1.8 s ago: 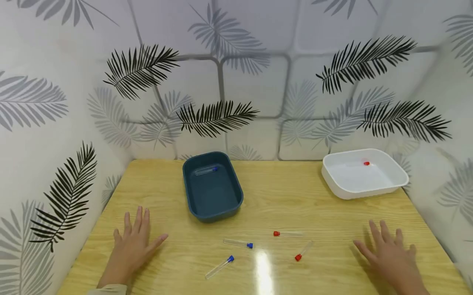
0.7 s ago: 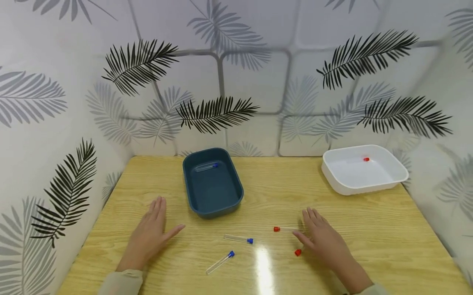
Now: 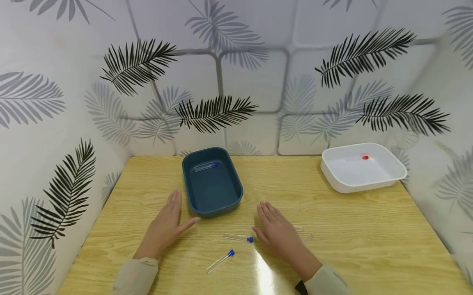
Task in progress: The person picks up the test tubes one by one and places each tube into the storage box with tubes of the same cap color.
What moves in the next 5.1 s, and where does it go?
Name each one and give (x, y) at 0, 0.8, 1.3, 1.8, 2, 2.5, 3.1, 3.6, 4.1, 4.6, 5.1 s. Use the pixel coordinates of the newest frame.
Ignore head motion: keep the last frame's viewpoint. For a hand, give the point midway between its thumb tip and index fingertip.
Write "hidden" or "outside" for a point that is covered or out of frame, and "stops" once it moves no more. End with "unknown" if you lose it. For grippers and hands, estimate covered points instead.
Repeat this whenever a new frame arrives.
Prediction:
dark blue storage box: (212, 182) (212, 182) (214, 182) (218, 182) (220, 183) (227, 184) stops
right hand: (256, 212) (238, 204) (239, 205) (240, 208) (241, 210) (245, 214) (248, 218) (248, 219) (277, 205) (353, 181) (384, 174)

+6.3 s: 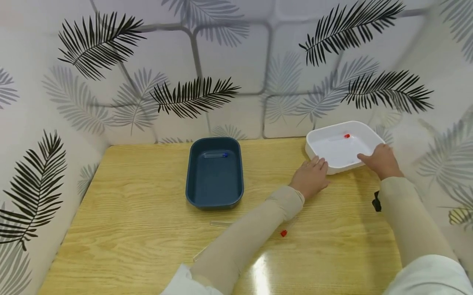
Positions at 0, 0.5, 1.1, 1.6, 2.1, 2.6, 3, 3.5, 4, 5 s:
white storage box: (345, 147) (340, 153) (324, 159) (312, 164) (302, 166) (292, 168) (287, 169) (280, 169) (276, 169) (276, 169)
left hand: (322, 171) (328, 184) (328, 196) (322, 202) (312, 205) (304, 206) (301, 207) (297, 207) (294, 206) (246, 175)
right hand: (360, 152) (356, 146) (337, 143) (322, 144) (309, 144) (297, 145) (290, 145) (281, 145) (278, 144) (306, 164)

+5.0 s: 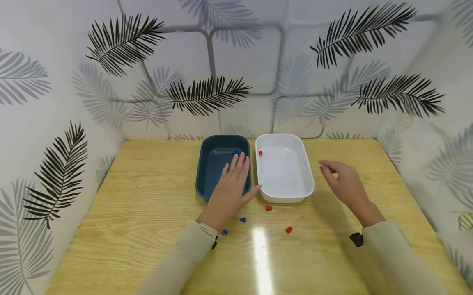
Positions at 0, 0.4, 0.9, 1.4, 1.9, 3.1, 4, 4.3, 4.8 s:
red-capped test tube: (294, 225) (294, 225) (295, 224) (297, 226) (293, 226) (303, 217) (310, 185) (306, 176) (302, 160)
left hand: (255, 171) (256, 175) (267, 174) unknown
right hand: (314, 163) (304, 197) (292, 220) (293, 221) (288, 221) (298, 213) (302, 182) (301, 172) (298, 158)

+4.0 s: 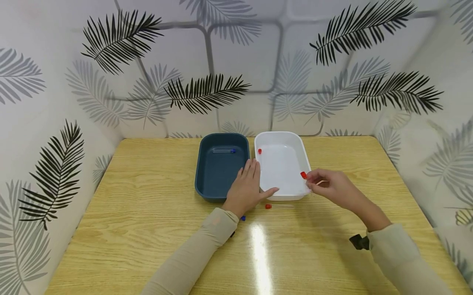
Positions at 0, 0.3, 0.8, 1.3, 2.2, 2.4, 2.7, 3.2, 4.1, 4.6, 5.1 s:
red-capped test tube: (310, 183) (306, 174) (302, 158) (299, 147) (284, 139) (283, 139) (278, 145) (276, 153) (274, 157) stops
right hand: (302, 180) (300, 170) (297, 156) (295, 145) (281, 137) (280, 138) (275, 142) (273, 150) (271, 155) stops

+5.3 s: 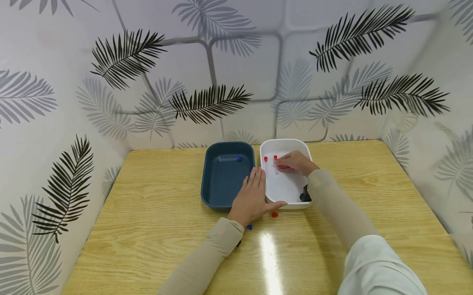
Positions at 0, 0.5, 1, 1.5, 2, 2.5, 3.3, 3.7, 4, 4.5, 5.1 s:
red-capped test tube: (287, 214) (287, 214) (287, 214) (287, 214) (287, 214) (287, 214) (287, 214) (287, 214) (285, 215) (280, 216) (277, 226)
right hand: (274, 162) (274, 162) (275, 159) (277, 157) (285, 151) (312, 166) (322, 199) (303, 210) (295, 212) (286, 215) (287, 220)

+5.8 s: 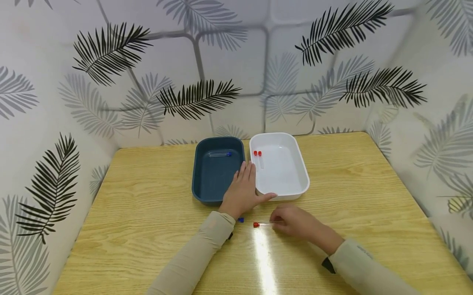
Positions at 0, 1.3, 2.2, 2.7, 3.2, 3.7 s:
red-capped test tube: (268, 224) (274, 227) (289, 186) (286, 161) (280, 147) (277, 142)
right hand: (271, 219) (272, 221) (285, 186) (281, 161) (277, 148) (274, 142)

